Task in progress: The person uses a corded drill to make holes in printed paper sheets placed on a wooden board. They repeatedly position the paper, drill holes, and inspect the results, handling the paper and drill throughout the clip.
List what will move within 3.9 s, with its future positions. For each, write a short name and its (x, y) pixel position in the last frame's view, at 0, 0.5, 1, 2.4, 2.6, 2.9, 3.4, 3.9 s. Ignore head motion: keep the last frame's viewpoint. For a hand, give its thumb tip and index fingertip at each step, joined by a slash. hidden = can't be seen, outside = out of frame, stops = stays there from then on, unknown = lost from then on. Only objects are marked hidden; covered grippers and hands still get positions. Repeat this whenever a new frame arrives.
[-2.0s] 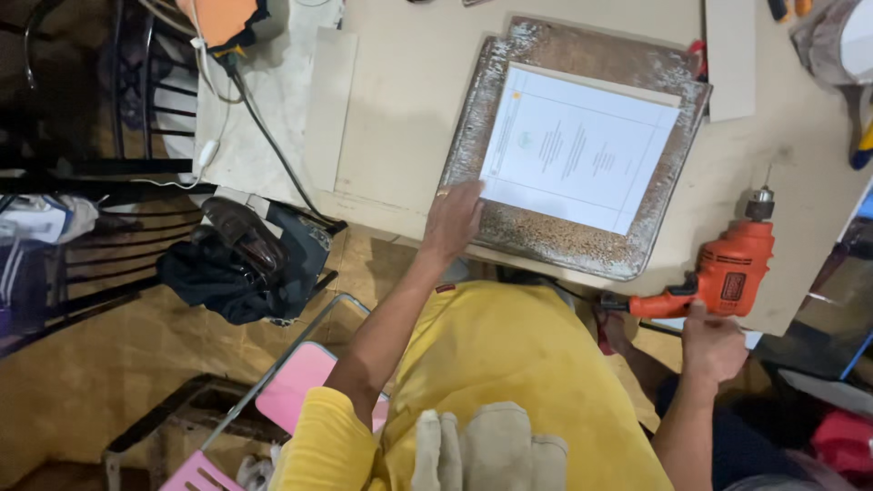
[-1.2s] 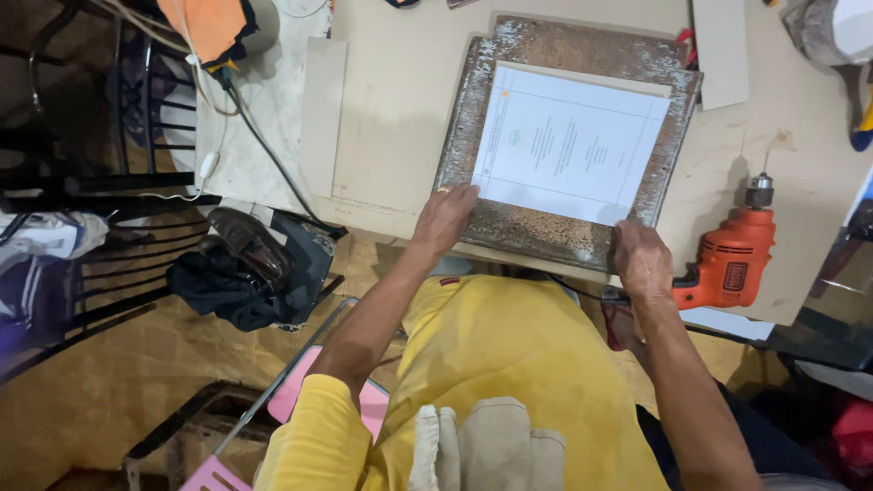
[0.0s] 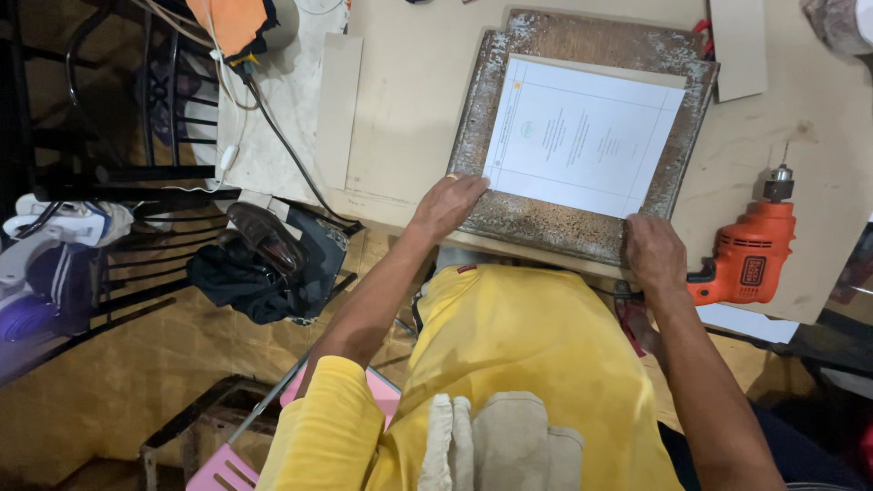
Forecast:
orange corded drill: (752, 256) (752, 256) (752, 256) (767, 243) (782, 243) (785, 300) (700, 298) (702, 293)
left hand: (479, 191)/(489, 187) (484, 189)/(486, 184) (486, 169)/(479, 153) (612, 191)/(622, 160) (619, 198)/(627, 159) (624, 202)/(628, 157) stops
right hand: (631, 223)/(632, 225) (632, 223)/(636, 222) (647, 193)/(661, 189) (740, 271)/(736, 259) (748, 271)/(752, 258) (739, 338)/(758, 324) (678, 346)/(710, 335) (679, 340)/(711, 324)

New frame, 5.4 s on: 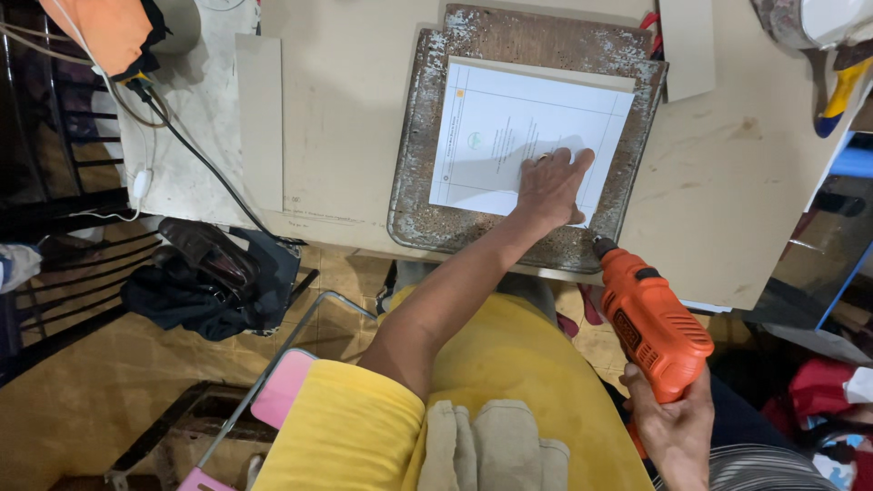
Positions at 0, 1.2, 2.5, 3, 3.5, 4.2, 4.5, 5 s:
orange corded drill: (653, 325) (654, 293) (649, 285) (664, 344) (596, 330) (588, 310) (552, 296) (516, 286)
left hand: (583, 222)/(585, 162) (579, 217)/(586, 165) (584, 216)/(586, 164) (585, 214)/(587, 164) (524, 202)/(526, 166) (510, 190)/(512, 163) (440, 182)/(441, 174) (443, 187)/(442, 168)
right hand: (633, 368)/(662, 347) (637, 337)/(683, 310) (637, 334)/(669, 312) (649, 392)/(689, 361) (586, 387)/(631, 351) (580, 366)/(624, 329) (550, 351)/(595, 298) (514, 340)/(560, 284)

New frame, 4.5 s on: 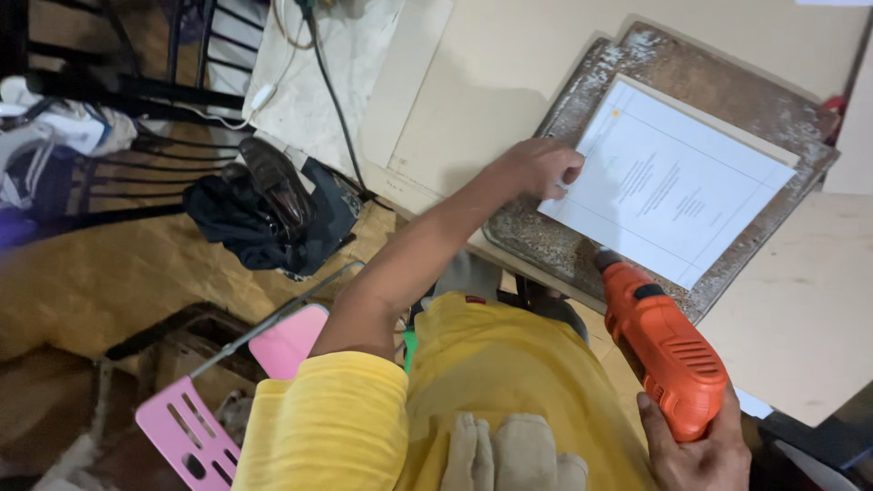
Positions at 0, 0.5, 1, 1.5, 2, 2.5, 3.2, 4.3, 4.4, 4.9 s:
orange corded drill: (663, 345) (630, 322) (639, 325) (798, 351) (721, 348) (629, 301) (620, 294) (585, 266) (581, 267) (578, 263)
left hand: (557, 192)/(563, 185) (552, 198)/(559, 180) (557, 206)/(562, 185) (574, 183)/(592, 140) (557, 210)/(584, 146) (554, 210)/(589, 138) (548, 211)/(589, 139) stops
right hand: (648, 400)/(710, 362) (615, 376)/(681, 336) (625, 375)/(679, 326) (838, 335)/(783, 379) (689, 395)/(735, 371) (617, 355)/(661, 321) (613, 348)/(658, 312) (585, 330)/(636, 271) (584, 331)/(629, 271) (581, 321)/(621, 267)

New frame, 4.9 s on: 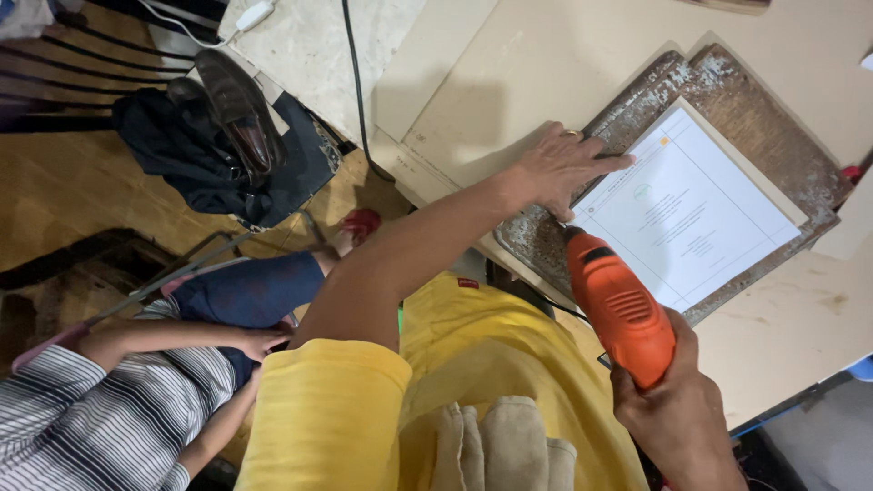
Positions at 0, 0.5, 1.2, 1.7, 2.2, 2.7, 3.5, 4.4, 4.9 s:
orange corded drill: (619, 303) (627, 304) (680, 402) (681, 419) (679, 407) (685, 407) (693, 399) stops
left hand: (568, 224)/(628, 159) (573, 227)/(636, 158) (569, 221)/(636, 155) (615, 299)/(645, 284) (595, 297)/(637, 277) (593, 304)/(634, 276) (643, 273)/(646, 252) (638, 274)/(646, 248) (634, 270)/(649, 247)
right hand: (617, 367)/(662, 315) (624, 368)/(663, 314) (663, 460)/(718, 421) (658, 468)/(707, 450) (657, 459)/(704, 436) (662, 457)/(710, 437) (672, 446)/(712, 436) (677, 453)/(731, 436) (676, 452)/(727, 433)

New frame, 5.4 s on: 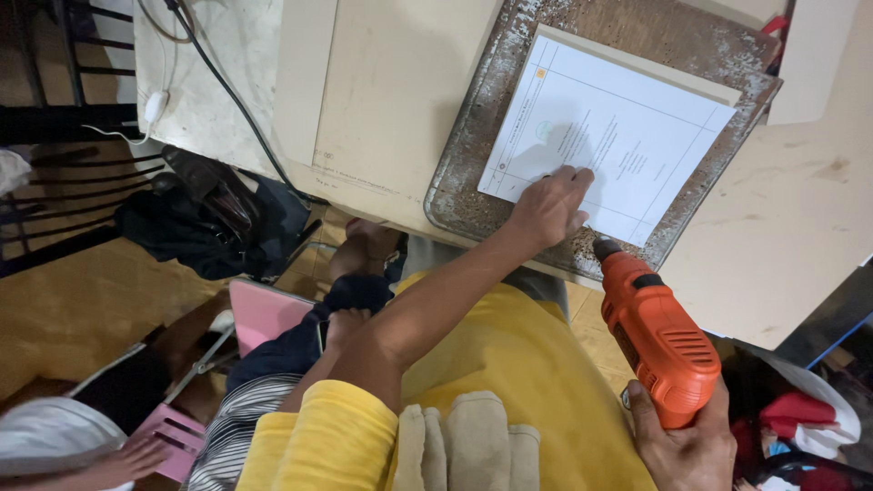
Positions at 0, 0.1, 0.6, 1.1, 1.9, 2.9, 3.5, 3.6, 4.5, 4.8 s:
orange corded drill: (657, 331) (657, 330) (657, 330) (656, 326) (645, 314) (641, 307) (632, 364) (627, 359) (589, 324) (590, 321)
left hand: (580, 212)/(584, 183) (581, 212)/(583, 183) (579, 213)/(581, 186) (580, 213)/(580, 187) (576, 211)/(580, 187) (571, 209)/(578, 190) (552, 180)/(559, 175) (532, 177)/(543, 167) (530, 194)/(544, 164) (532, 197)/(544, 165)
right hand: (636, 391)/(700, 357) (637, 390)/(695, 359) (637, 390)/(694, 355) (641, 383)/(703, 343) (628, 371)/(698, 330) (623, 371)/(686, 330) (618, 415)/(665, 374) (615, 415)/(663, 369) (576, 383)/(629, 333) (577, 379)/(631, 328)

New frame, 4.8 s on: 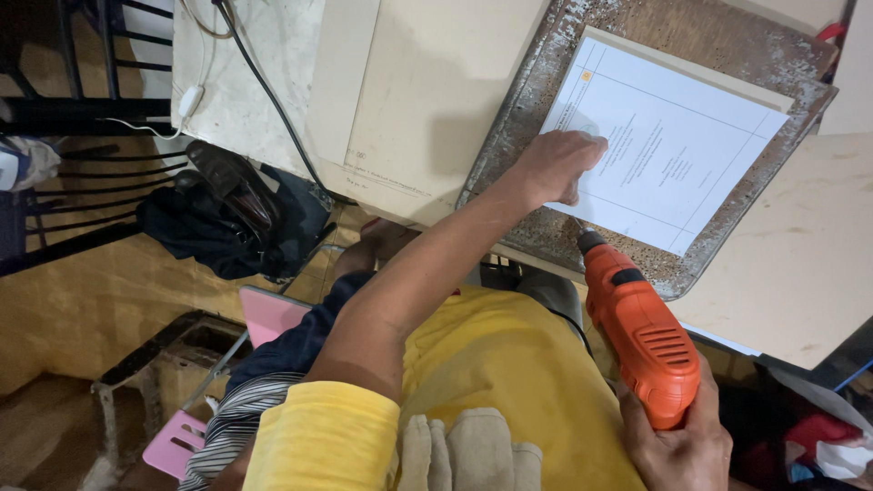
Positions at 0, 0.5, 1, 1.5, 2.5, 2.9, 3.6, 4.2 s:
orange corded drill: (640, 330) (639, 327) (640, 323) (638, 318) (625, 286) (618, 282) (618, 308) (861, 384)
left hand: (567, 202)/(582, 170) (567, 201)/(584, 168) (564, 200)/(584, 167) (564, 202)/(586, 167) (567, 195)/(593, 164) (567, 200)/(586, 166) (575, 173)/(591, 165) (577, 185)/(575, 145)
right hand: (627, 391)/(683, 339) (628, 391)/(686, 338) (629, 387)/(686, 332) (630, 384)/(683, 327) (627, 359)/(670, 301) (618, 353)/(653, 289) (617, 368)/(646, 302) (849, 428)/(806, 383)

